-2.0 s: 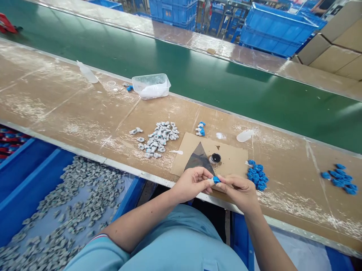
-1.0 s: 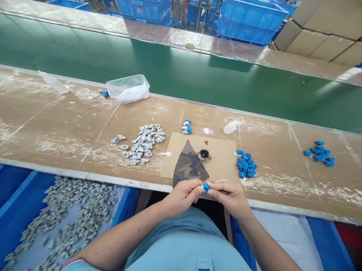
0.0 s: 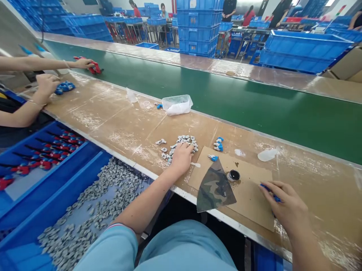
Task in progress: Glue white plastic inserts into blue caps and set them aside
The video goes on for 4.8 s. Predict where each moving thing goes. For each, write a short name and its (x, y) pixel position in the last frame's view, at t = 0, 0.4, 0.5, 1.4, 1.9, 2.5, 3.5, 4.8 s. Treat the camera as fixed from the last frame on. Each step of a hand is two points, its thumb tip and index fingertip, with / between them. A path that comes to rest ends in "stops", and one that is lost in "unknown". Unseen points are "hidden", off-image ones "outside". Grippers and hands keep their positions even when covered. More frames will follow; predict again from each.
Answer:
blue cap: (264, 187) (251, 192) (252, 192) (245, 178) (239, 177) (232, 187) (228, 182) (221, 156)
white plastic insert: hidden hidden hidden (215, 178) (217, 181) (224, 188) (221, 182) hidden
left hand: (191, 154)/(194, 151) (192, 153)/(193, 155) (193, 152)/(194, 154) (220, 180)/(217, 177) (222, 184)/(218, 179) (226, 191)/(223, 184) (224, 185)/(222, 179) (184, 168)/(188, 166)
right hand: (264, 187)/(260, 183) (252, 190)/(245, 185) (252, 191)/(245, 186) (246, 182)/(243, 176) (243, 181)/(238, 174) (235, 192)/(232, 184) (250, 203)/(244, 194) (262, 205)/(262, 199)

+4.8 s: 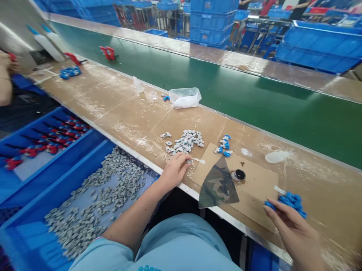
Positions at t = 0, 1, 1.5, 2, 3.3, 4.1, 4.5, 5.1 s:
blue cap: (270, 205) (247, 179) (232, 189) (232, 194) hidden hidden hidden hidden
white plastic insert: (188, 160) (220, 181) (225, 188) (228, 194) hidden hidden hidden hidden
blue cap: hidden hidden hidden hidden hidden (244, 177) (246, 182) (232, 193)
white plastic insert: hidden hidden hidden hidden hidden (215, 180) (221, 183) (227, 192)
left hand: (187, 163)/(192, 162) (225, 187)/(222, 179) (229, 194)/(228, 186) (231, 196)/(232, 187) (183, 158)/(187, 157) (216, 182)/(216, 179) (223, 186)/(223, 180) (227, 195)/(230, 187)
right hand: (265, 206)/(265, 200) (249, 182)/(245, 177) (234, 193)/(230, 187) (234, 198)/(231, 193) unknown

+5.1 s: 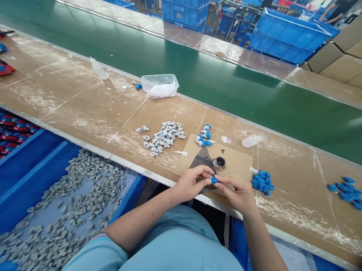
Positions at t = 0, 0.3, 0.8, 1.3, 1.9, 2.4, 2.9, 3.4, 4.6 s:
blue cap: (214, 180) (215, 183) (216, 187) (214, 187) (214, 189) (201, 156) hidden hidden hidden
white plastic insert: (210, 180) (212, 183) (213, 187) (211, 187) (203, 170) (197, 157) hidden hidden hidden
blue cap: hidden hidden hidden hidden hidden hidden hidden (255, 181) (225, 163)
left hand: (210, 182)/(213, 175) (216, 185)/(213, 176) (213, 187)/(204, 196) (213, 188)/(206, 195) (207, 189)/(217, 186) (198, 158)/(195, 160) (191, 143)/(190, 142) (171, 147)/(172, 143) (198, 168)/(198, 163)
right hand: (217, 184)/(214, 178) (217, 187)/(216, 181) (218, 189)/(216, 184) (216, 191)/(214, 186) (216, 195)/(216, 190) (266, 193)/(266, 189) (257, 184)/(259, 181) (256, 183)/(255, 177) (227, 166)/(222, 161)

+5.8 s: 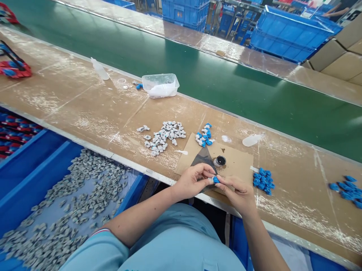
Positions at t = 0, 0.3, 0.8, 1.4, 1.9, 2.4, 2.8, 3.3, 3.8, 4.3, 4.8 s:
blue cap: (216, 179) (218, 180) (218, 180) (218, 179) (202, 141) hidden hidden hidden hidden hidden hidden
white plastic insert: (212, 179) (214, 180) (214, 179) (213, 178) (196, 141) hidden hidden hidden hidden hidden hidden
blue cap: hidden hidden hidden hidden hidden (255, 182) (234, 167) (239, 168) (242, 166) (244, 164) (247, 165)
white plastic insert: hidden hidden hidden hidden hidden hidden (180, 147) hidden hidden hidden (196, 152)
bunch of assembled blue and white caps: (205, 136) (205, 136) (205, 136) (205, 136) (205, 136) (205, 136) (205, 136) (205, 136) (215, 124) (238, 97) (275, 110)
left hand: (217, 183)/(214, 176) (220, 184)/(214, 175) (221, 182)/(213, 172) (219, 181)/(212, 172) (198, 146)/(201, 139) (177, 144)/(176, 144) (179, 149)/(182, 145) (196, 158)/(197, 148) (222, 137)/(213, 120) (237, 102)/(228, 94) (215, 105)/(216, 101)
right hand: (218, 184)/(216, 180) (219, 184)/(216, 178) (216, 184)/(214, 171) (227, 185)/(227, 173) (256, 182)/(254, 181) (252, 180)/(253, 176) (233, 170)/(232, 164) (239, 170)/(238, 164) (243, 170)/(243, 163) (244, 170)/(245, 162) (247, 168)/(247, 161)

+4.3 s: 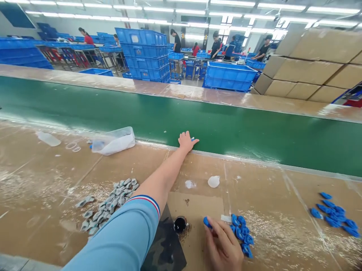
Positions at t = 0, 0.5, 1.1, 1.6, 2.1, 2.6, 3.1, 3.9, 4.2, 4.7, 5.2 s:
blue cap: (207, 222) (208, 232) (204, 232) (204, 232) (206, 233) (204, 234) (201, 235) (170, 240) (175, 243) outside outside
white plastic insert: hidden (148, 221) (148, 221) (148, 221) (148, 221) (148, 221) (150, 231) (154, 252) (153, 252) outside outside
bunch of assembled blue and white caps: (191, 139) (186, 189) stops
blue cap with white insert: hidden (158, 197) (158, 197) (152, 204) (158, 193) (167, 174) stops
left hand: (198, 139)/(189, 133) (171, 151)/(172, 146) (151, 219)/(158, 215) (158, 207)/(161, 196) (193, 164)/(192, 162) (158, 184)/(162, 176) (153, 216)/(158, 214) (164, 248)/(168, 241) (162, 249)/(166, 238) (169, 265)/(171, 250) outside/(171, 255)
right hand: (210, 229)/(207, 220) (212, 227)/(209, 217) (209, 226)/(212, 216) (210, 225)/(211, 216) (211, 225)/(209, 217) (209, 226)/(207, 218) (207, 227)/(210, 216) (187, 231)/(185, 223) (189, 234)/(188, 227) (176, 262)/(174, 253) outside/(168, 270)

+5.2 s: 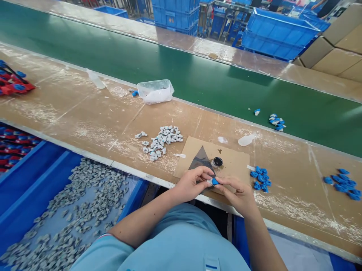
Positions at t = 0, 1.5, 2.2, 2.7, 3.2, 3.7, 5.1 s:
blue cap: (215, 181) (202, 130) stops
white plastic insert: (210, 181) (200, 132) (200, 132) (200, 132) (200, 132) (200, 132) hidden
blue cap: hidden (258, 184) (226, 164) (222, 163) (214, 173) (213, 178) (202, 133)
white plastic insert: hidden hidden (195, 160) (201, 169) (209, 174) (209, 178) (199, 132)
left hand: (211, 184)/(213, 176) (175, 143)/(180, 141) (195, 162)/(195, 160) (204, 172)/(202, 168) (212, 176)/(209, 172) (213, 180)/(210, 174) (172, 142)/(176, 140)
right hand: (217, 185)/(214, 182) (253, 185)/(253, 182) (228, 166)/(223, 161) (224, 165)/(220, 162) (217, 176)/(214, 170) (215, 182)/(212, 177) (244, 173)/(243, 167)

